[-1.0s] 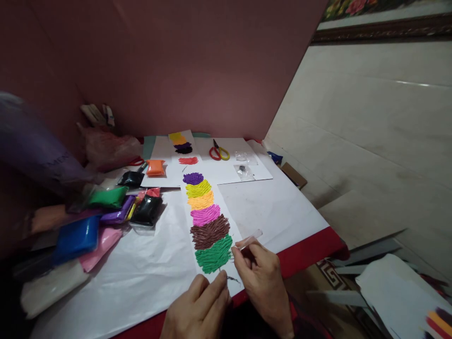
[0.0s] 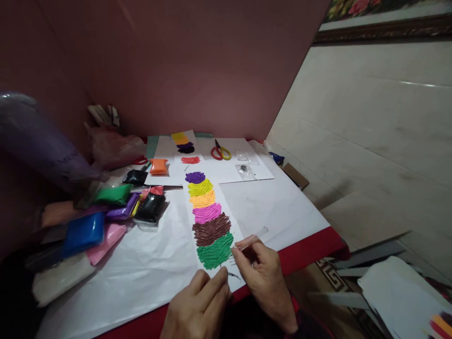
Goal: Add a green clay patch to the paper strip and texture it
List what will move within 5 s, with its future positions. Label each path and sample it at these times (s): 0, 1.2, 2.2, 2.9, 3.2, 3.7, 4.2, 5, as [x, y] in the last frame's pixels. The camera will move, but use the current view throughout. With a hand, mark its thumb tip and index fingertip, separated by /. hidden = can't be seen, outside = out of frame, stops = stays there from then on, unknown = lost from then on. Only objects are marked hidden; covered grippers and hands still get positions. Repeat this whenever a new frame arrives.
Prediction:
clear plastic fork: [250, 240] [246, 242] [247, 241] [251, 240] [247, 240] [254, 239] [249, 237] [261, 236]
right hand: [236, 248]/[234, 251] [233, 252]/[231, 256] [241, 244]/[236, 252] [236, 245]/[235, 248] [237, 244]/[234, 250] [241, 241]/[240, 245] [241, 240]/[238, 248] [246, 237]/[246, 242]

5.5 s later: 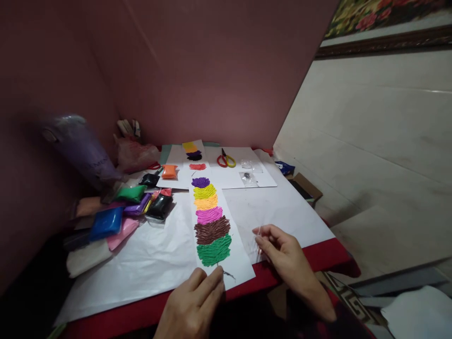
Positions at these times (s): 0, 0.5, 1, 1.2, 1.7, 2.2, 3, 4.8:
clear plastic fork: [259, 241] [250, 206] [241, 198] hidden hidden hidden hidden hidden
left hand: [214, 292]/[227, 285] [221, 277]/[232, 270] [206, 271]/[209, 277] [179, 245]/[184, 256] [178, 239]/[182, 247] [175, 234]/[180, 245] [176, 239]/[181, 249] unknown
right hand: [256, 234]/[253, 234] [253, 205]/[249, 209] [240, 197]/[240, 200] [231, 189]/[230, 192] [175, 194]/[179, 198] [175, 197]/[180, 202] [172, 196]/[173, 198] [203, 173]/[201, 175]

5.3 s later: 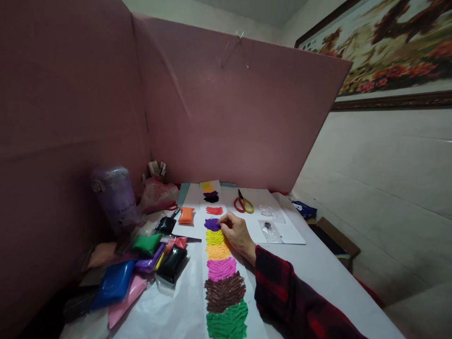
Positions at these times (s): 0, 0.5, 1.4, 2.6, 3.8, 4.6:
thin needle tool: [218, 223] [218, 227] [217, 229] [219, 234] [219, 241] [219, 246]
right hand: [223, 224]/[219, 225] [223, 227]/[219, 229] [223, 229]/[218, 231] [225, 235]/[219, 237] [227, 241]/[220, 243] [227, 245]/[221, 248]

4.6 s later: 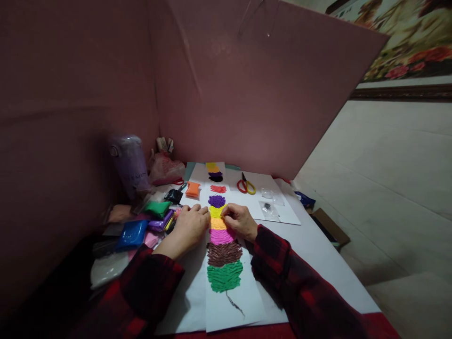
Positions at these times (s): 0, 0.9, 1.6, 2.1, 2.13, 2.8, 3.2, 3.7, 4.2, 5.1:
thin needle tool: [221, 218] [221, 221] [221, 224] [223, 228] [222, 228] [223, 231] [224, 233] [224, 238] [225, 231] [224, 237]
right hand: [228, 217]/[223, 219] [228, 221]/[223, 223] [228, 225]/[223, 227] [229, 228]/[224, 230] [229, 228]/[224, 230] [230, 233]/[224, 234] [231, 236]/[226, 238] [233, 240]/[227, 242] [231, 234]/[226, 235] [231, 238]/[225, 240]

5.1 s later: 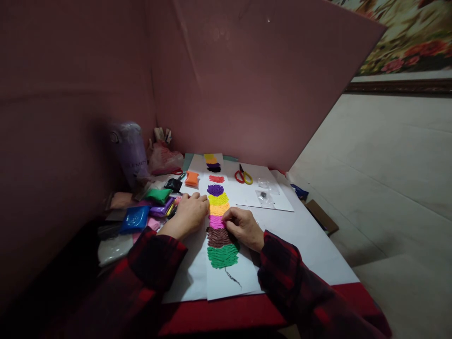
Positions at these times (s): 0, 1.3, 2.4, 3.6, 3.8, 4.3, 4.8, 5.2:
thin needle tool: [222, 221] [222, 229] [223, 238] [225, 249] [225, 250] [225, 256] [226, 263] [226, 266]
right hand: [229, 222]/[224, 224] [231, 230]/[224, 232] [233, 239]/[228, 242] [236, 252]/[231, 256] [236, 253]/[230, 257] [236, 257]/[232, 263] [238, 265]/[233, 269] [238, 268]/[234, 274]

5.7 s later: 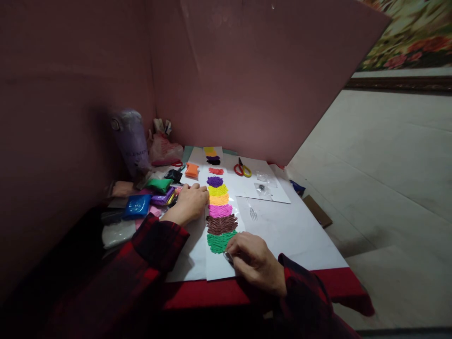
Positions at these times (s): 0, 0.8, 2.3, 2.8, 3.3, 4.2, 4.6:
thin needle tool: [226, 253] [230, 232] [225, 234] [226, 229] [225, 228] [226, 234] [225, 236]
right hand: [238, 256]/[233, 262] [239, 233]/[233, 236] [232, 234]/[227, 234] [231, 229]/[227, 229] [231, 228]/[225, 228] [233, 233]/[229, 234] [233, 236]/[227, 236]

